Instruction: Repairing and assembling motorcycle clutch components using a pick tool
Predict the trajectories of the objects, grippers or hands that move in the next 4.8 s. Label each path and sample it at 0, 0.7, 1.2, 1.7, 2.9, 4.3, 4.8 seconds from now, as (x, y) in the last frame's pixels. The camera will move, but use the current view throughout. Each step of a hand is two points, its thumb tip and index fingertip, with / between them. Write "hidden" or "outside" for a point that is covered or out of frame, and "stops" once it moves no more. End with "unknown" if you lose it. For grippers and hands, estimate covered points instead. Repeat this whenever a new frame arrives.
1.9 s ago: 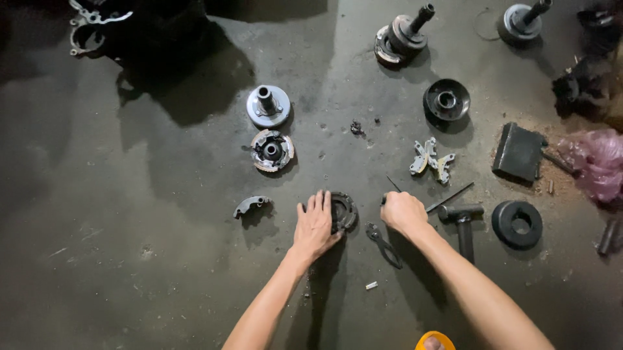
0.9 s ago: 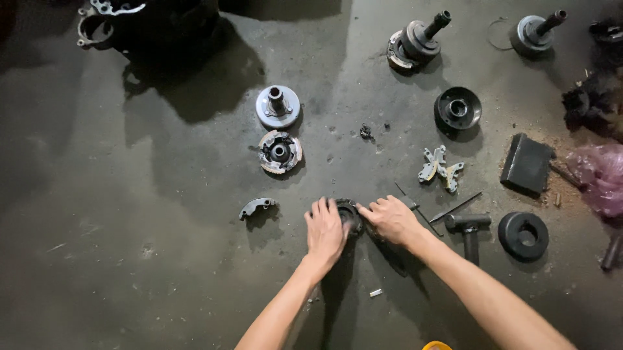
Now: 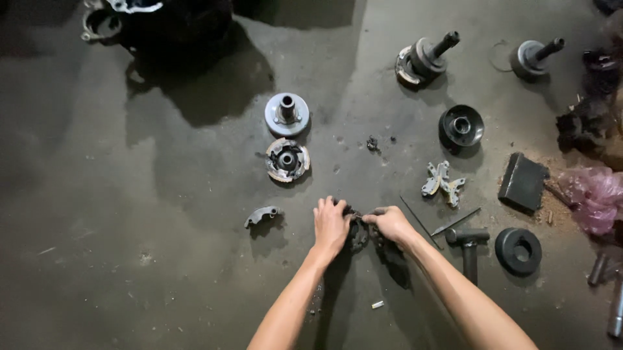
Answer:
pick tool with thick black handle: (380, 216) (411, 225) (408, 225) (402, 224) (391, 221) (409, 219) (415, 225)
left hand: (350, 217)/(345, 210) (350, 215)/(353, 216) (340, 211)/(346, 194) (344, 249)/(331, 205) (346, 247)/(333, 211) (344, 224)/(345, 225) (333, 199)/(331, 193)
right hand: (362, 217)/(370, 215) (404, 226)/(402, 229) (400, 223)/(398, 228) (395, 228)/(396, 228) (369, 226)/(360, 214) (401, 221)/(408, 207) (455, 280)/(479, 276)

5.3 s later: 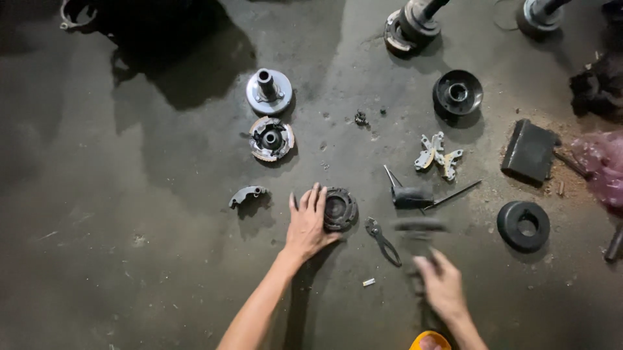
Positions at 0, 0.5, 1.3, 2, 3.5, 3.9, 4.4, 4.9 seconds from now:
dark round clutch base plate: (337, 209) (327, 210) (340, 208) (325, 210) (320, 221) (324, 212) (323, 206) (324, 206)
thin three-eared retaining ring: hidden hidden (339, 206) (317, 168) stops
dark metal hammer: (422, 239) (336, 213) (388, 205) (381, 204) (463, 253) stops
left hand: (342, 235)/(322, 186) (335, 225)/(315, 181) (335, 202)/(329, 206) (330, 229)/(308, 185) (312, 214)/(306, 200) (318, 214)/(306, 210) (319, 212)/(311, 210) (308, 204)/(304, 198)
right hand: (419, 261)/(431, 247) (345, 239)/(345, 214) (390, 231)/(394, 211) (374, 231)/(385, 213) (346, 226)/(352, 205) (332, 211)/(340, 204) (333, 215)/(334, 202) (346, 198)/(353, 191)

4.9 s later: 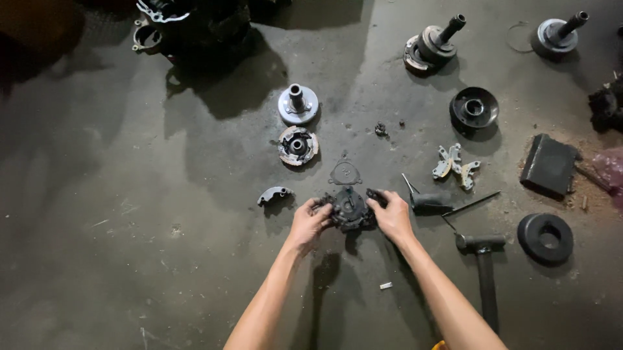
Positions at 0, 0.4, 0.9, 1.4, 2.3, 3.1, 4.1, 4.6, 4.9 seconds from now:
thin hooked metal pick: (445, 219) (431, 211) (415, 202) (401, 195) (427, 176) (377, 223) (409, 193) (405, 199) (380, 203)
dark worn clutch shoe: (322, 205) (318, 212) (319, 219) (321, 222) (323, 221) (330, 217) (303, 210) stops
dark worn clutch shoe: hidden (364, 210) (364, 210) (364, 210) (364, 210) (364, 210) (361, 201) stops
left hand: (332, 205)/(329, 201) (325, 215)/(321, 206) (324, 225)/(323, 211) (323, 229)/(325, 215) (324, 227)/(323, 214) (332, 223)/(330, 212) (357, 203)/(366, 193) (361, 200)/(362, 198) (362, 197)/(358, 188)
right hand: (369, 203)/(375, 198) (433, 207)/(435, 206) (417, 192)/(418, 195) (411, 198)/(416, 195) (424, 180)/(431, 171) (352, 225)/(353, 223) (393, 186)/(390, 175) (396, 199)/(396, 193) (380, 197)/(377, 196)

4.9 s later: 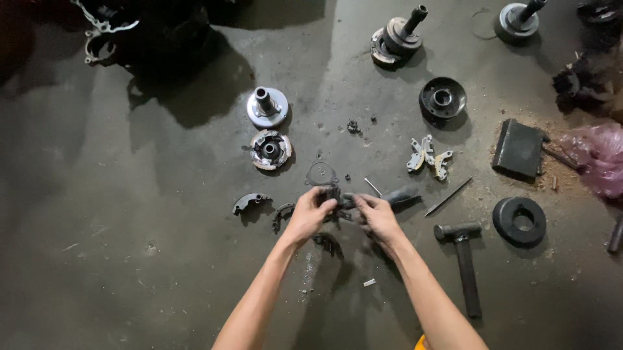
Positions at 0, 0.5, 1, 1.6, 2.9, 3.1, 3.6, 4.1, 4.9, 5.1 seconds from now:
thin hooked metal pick: (358, 204) (357, 202) (373, 191) (362, 227) (351, 225) (353, 221) (361, 243) (357, 251) (350, 224) (355, 232)
dark worn clutch shoe: (336, 202) (322, 211) (317, 209) (313, 228) (276, 209) stops
dark worn clutch shoe: (329, 244) (329, 244) (329, 244) (329, 244) (326, 222) (328, 229) (307, 227) (329, 246) (310, 233) (317, 235)
left hand: (336, 202)/(332, 193) (324, 212)/(317, 201) (313, 209)/(309, 196) (324, 236)/(320, 217) (321, 235)/(327, 221) (324, 232)/(317, 208) (310, 232)/(310, 224) (321, 242)/(326, 231) (310, 230)/(306, 218) (314, 229)/(310, 216)
right hand: (356, 199)/(353, 198) (344, 206)/(348, 203) (361, 204)/(365, 198) (327, 236)/(331, 229) (339, 230)/(342, 238) (347, 227)/(344, 222) (354, 253)/(359, 240) (340, 240)/(338, 242) (345, 234)/(342, 227) (331, 230)/(332, 230)

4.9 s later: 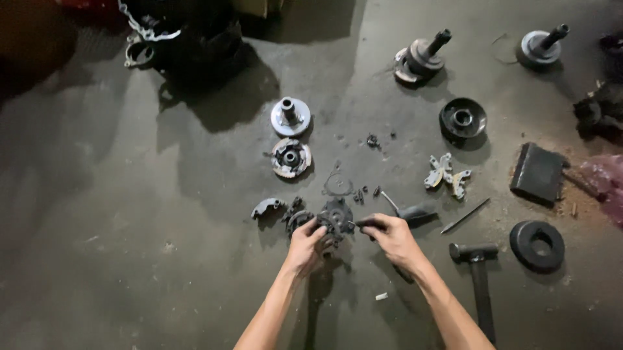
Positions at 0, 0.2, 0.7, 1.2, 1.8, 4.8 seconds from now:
thin hooked metal pick: (370, 225) (375, 233) (371, 243) (415, 202) (449, 223) (449, 223)
dark worn clutch shoe: (328, 231) (334, 234) (340, 246) (314, 218) hidden hidden
left hand: (330, 228)/(326, 216) (333, 228)/(329, 215) (342, 259)/(344, 243) (324, 227)/(317, 214) (315, 213)/(318, 204) (300, 267)/(301, 249)
right hand: (364, 234)/(362, 228) (351, 229)/(352, 229) (344, 258)/(360, 256) (395, 204)/(390, 201) (352, 237)/(351, 236) (422, 273)/(419, 266)

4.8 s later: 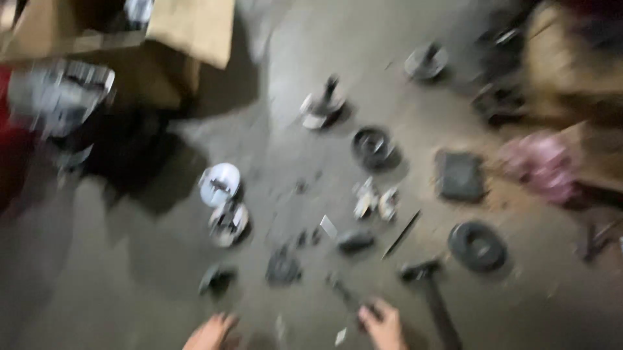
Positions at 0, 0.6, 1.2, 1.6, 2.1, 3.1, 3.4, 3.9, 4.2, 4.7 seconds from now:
silver clutch shoe with tan lining: (363, 201) (363, 201) (363, 201) (365, 217) (292, 256) (277, 283) (277, 283) (274, 280) (272, 287) (268, 271)
silver clutch shoe with tan lining: (387, 204) (387, 204) (387, 204) (387, 204) (387, 204) (386, 198) (388, 202) (298, 280) (300, 266) hidden
left hand: (236, 342)/(236, 322) (267, 270)/(263, 259) (250, 284)/(251, 273) (262, 271)/(257, 271) (264, 270)/(258, 261) (265, 257)/(256, 260) (247, 268)/(240, 253) (285, 285)/(278, 294) (280, 283)/(278, 278) (280, 289)/(270, 276)
right hand: (361, 313)/(360, 306) (340, 276)/(343, 261) (385, 188)/(391, 189) (371, 199)/(379, 199) (293, 262)/(297, 256) (376, 211)/(395, 198) (377, 199)/(383, 204) (298, 282)/(296, 268) (293, 275)/(293, 269) (300, 261)/(302, 256)

